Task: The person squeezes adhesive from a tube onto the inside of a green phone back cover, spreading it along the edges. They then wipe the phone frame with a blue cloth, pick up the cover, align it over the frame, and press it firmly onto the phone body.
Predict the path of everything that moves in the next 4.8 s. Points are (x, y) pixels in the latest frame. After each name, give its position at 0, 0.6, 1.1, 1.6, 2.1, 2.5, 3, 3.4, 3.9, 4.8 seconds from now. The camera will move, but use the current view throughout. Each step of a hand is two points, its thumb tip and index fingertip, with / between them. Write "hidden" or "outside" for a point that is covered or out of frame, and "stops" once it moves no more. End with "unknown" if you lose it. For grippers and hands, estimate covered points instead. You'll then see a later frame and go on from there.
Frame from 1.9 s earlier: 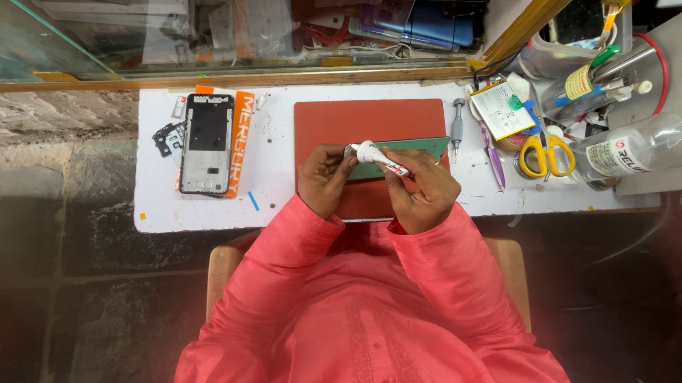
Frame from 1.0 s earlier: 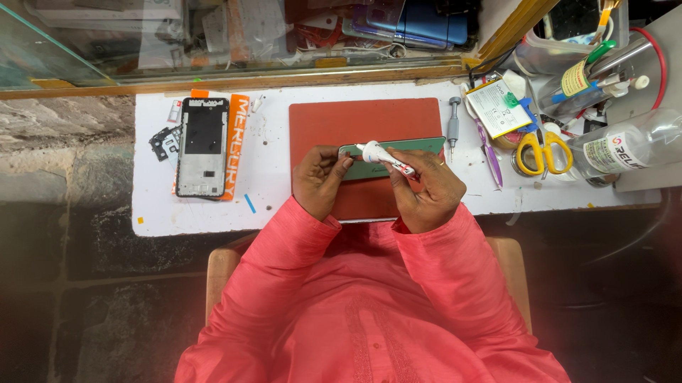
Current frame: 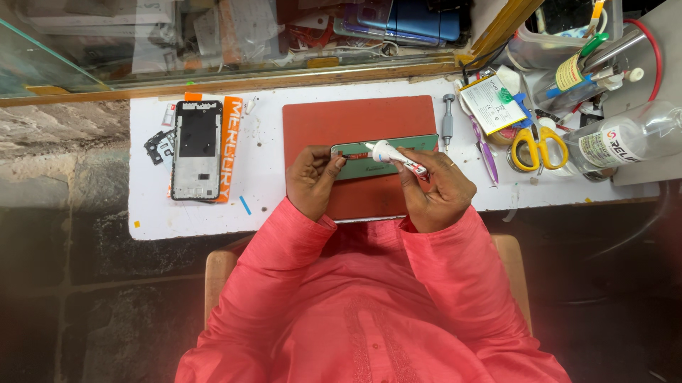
white adhesive tube: (396, 157) (356, 138) (384, 112) (404, 154) (396, 155) (399, 155) (400, 155) (403, 154) (405, 154) (414, 151)
right hand: (399, 163)/(406, 148) (365, 139)/(367, 126) (394, 116)/(399, 108) (403, 158)/(414, 147) (398, 158)/(407, 149) (400, 159)/(410, 149) (402, 159)/(410, 148) (405, 159)/(413, 148) (408, 160)/(416, 147) (414, 157)/(424, 144)

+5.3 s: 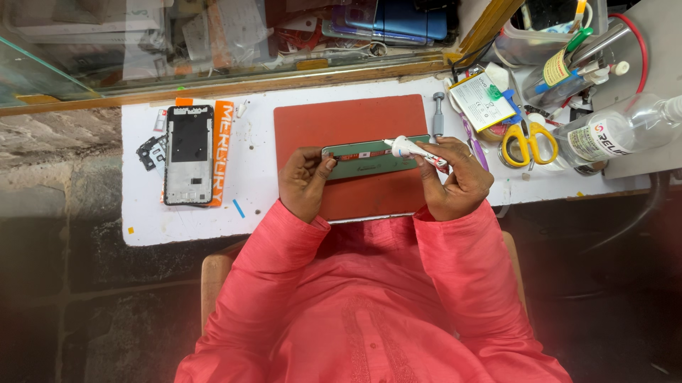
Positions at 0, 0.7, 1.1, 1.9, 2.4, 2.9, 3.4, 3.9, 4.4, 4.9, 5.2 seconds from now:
green phone panel: (375, 157) (373, 157) (370, 157) (368, 155) (368, 153) (367, 153) (366, 151) (362, 146) stops
white adhesive tube: (417, 152) (425, 151) (432, 149) (442, 145) (452, 143) (457, 144) (453, 146) (504, 145) (460, 173) (435, 181) (432, 181)
left hand: (331, 162)/(327, 154) (329, 162)/(324, 154) (327, 161)/(322, 153) (324, 160)/(320, 151) (322, 158)/(318, 151) (321, 158)/(316, 151) (320, 157)/(315, 149) (320, 147)/(317, 142) (320, 144)/(310, 136) (317, 173)/(312, 167) (258, 171)/(240, 159)
right hand: (416, 157)/(425, 144) (422, 156)/(433, 142) (428, 152)/(439, 141) (439, 148)/(450, 137) (448, 145)/(461, 135) (454, 147)/(466, 135) (452, 148)/(464, 137) (499, 149)/(521, 132) (466, 177)/(476, 163) (440, 185)/(448, 172) (436, 186)/(442, 173)

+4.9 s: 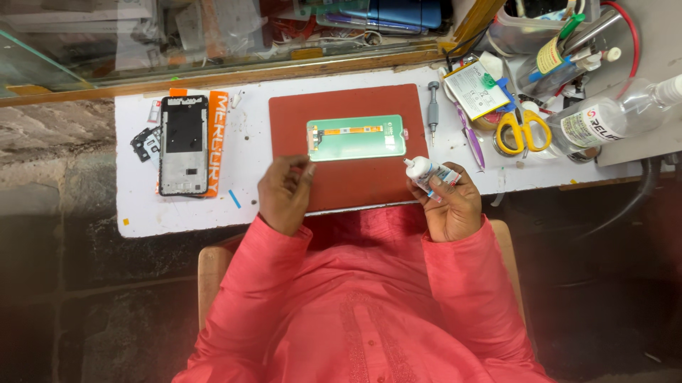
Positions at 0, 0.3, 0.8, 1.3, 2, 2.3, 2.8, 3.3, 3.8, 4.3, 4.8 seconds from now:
green phone panel: (356, 138) (356, 138) (356, 138) (356, 138) (356, 138) (356, 138) (356, 138) (358, 138) (375, 153) (389, 146) (399, 138)
white adhesive tube: (432, 176) (428, 176) (376, 160) (210, 147) (219, 138) (348, 138) (396, 168) (414, 162) (420, 169) (450, 144) (472, 138)
left hand: (312, 167)/(307, 161) (252, 165)/(233, 153) (184, 176)/(138, 172) (223, 198)/(164, 196) (235, 188)/(152, 187) (249, 184)/(176, 172) (315, 105)/(303, 90) (312, 126)/(309, 119) (333, 159)/(339, 163) (354, 176)/(368, 165) (303, 150)/(280, 147)
right hand: (436, 180)/(445, 167) (432, 181)/(438, 168) (379, 167)/(390, 148) (215, 149)/(209, 134) (220, 142)/(220, 129) (356, 143)/(356, 130) (403, 172)/(402, 158) (420, 169)/(417, 155) (427, 173)/(430, 160) (455, 154)/(458, 139) (475, 149)/(489, 136)

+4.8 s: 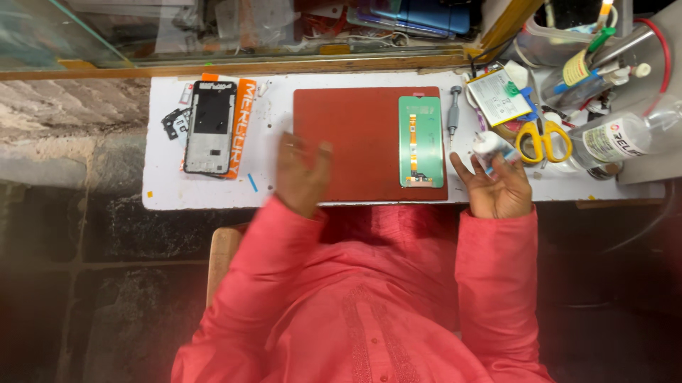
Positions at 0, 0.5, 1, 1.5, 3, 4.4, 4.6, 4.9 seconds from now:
white adhesive tube: (493, 149) (494, 162) (501, 166) (496, 174) (353, 171) (390, 173) stops
black and silver phone frame: (210, 128) (212, 126) (209, 128) (321, 144) (346, 152) stops
left hand: (326, 146)/(304, 142) (244, 160)/(168, 143) (233, 160)/(156, 149) (339, 180)/(284, 167) (358, 209)/(315, 180) stops
right hand: (496, 161)/(512, 149) (501, 170)/(512, 155) (506, 175)/(517, 159) (504, 181)/(516, 167) (364, 175)/(361, 162) (395, 175)/(391, 161) stops

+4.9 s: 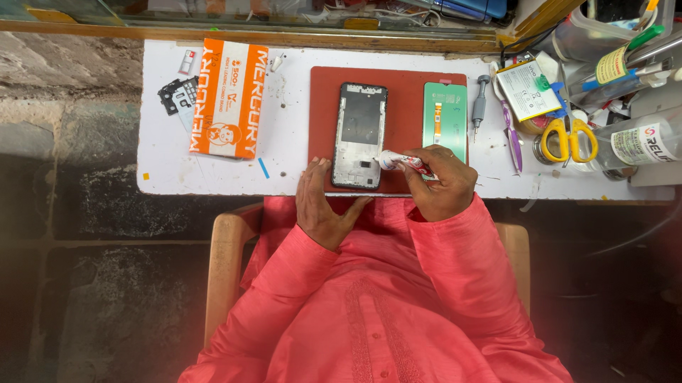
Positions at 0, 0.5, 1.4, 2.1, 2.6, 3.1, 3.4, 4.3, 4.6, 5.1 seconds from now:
white adhesive tube: (402, 162) (383, 161) (379, 161) (378, 99) (372, 99) (389, 94) (421, 103) (420, 101) (471, 108) (430, 189)
left hand: (366, 195)/(325, 165) (366, 195)/(324, 165) (366, 195)/(324, 164) (366, 194)/(324, 164) (366, 195)/(324, 165) (366, 194)/(324, 163) (367, 195)/(324, 164) (367, 194)/(323, 163) (367, 195)/(323, 163) (372, 222)/(348, 192)
right hand: (409, 164)/(407, 151) (390, 165)/(392, 150) (384, 165)/(385, 151) (376, 100)/(386, 88) (370, 99)/(377, 89) (390, 95)/(398, 87) (418, 105)/(430, 93) (418, 103)/(428, 92) (474, 114)/(486, 96) (441, 197)/(440, 174)

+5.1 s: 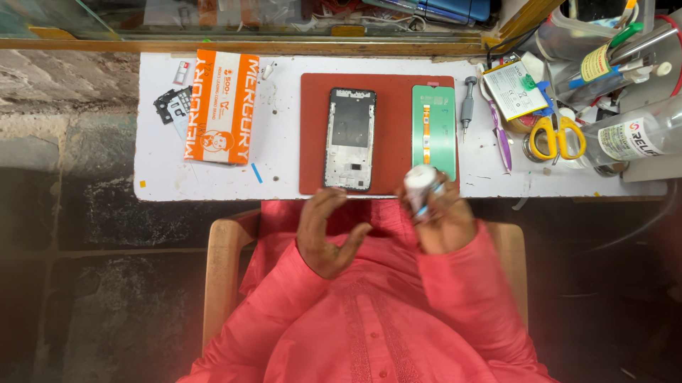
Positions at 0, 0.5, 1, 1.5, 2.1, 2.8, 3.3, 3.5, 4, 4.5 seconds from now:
white adhesive tube: (423, 191) (409, 171) (373, 155) (367, 147) (366, 149) (364, 151) (293, 205) (275, 207) (293, 219) (317, 210)
small white tube cap: (266, 72) (266, 72) (266, 72) (266, 72) (266, 72) (266, 72) (266, 72) (266, 72) (268, 72) (333, 75)
left hand: (366, 225)/(341, 195) (355, 229)/(345, 209) (354, 231)/(340, 210) (352, 229)/(338, 208) (343, 225)/(327, 204) (341, 223)/(328, 204) (259, 206)/(280, 183) (241, 203)/(259, 180) (272, 200)/(281, 181) (316, 200)/(316, 176)
right hand: (434, 200)/(433, 177) (407, 179)/(422, 164) (376, 157)/(379, 145) (369, 148)/(370, 135) (361, 161)/(351, 156) (371, 153)/(365, 142) (301, 220)/(304, 197) (305, 127)/(307, 115) (277, 68)/(257, 68) (342, 83)/(333, 67)

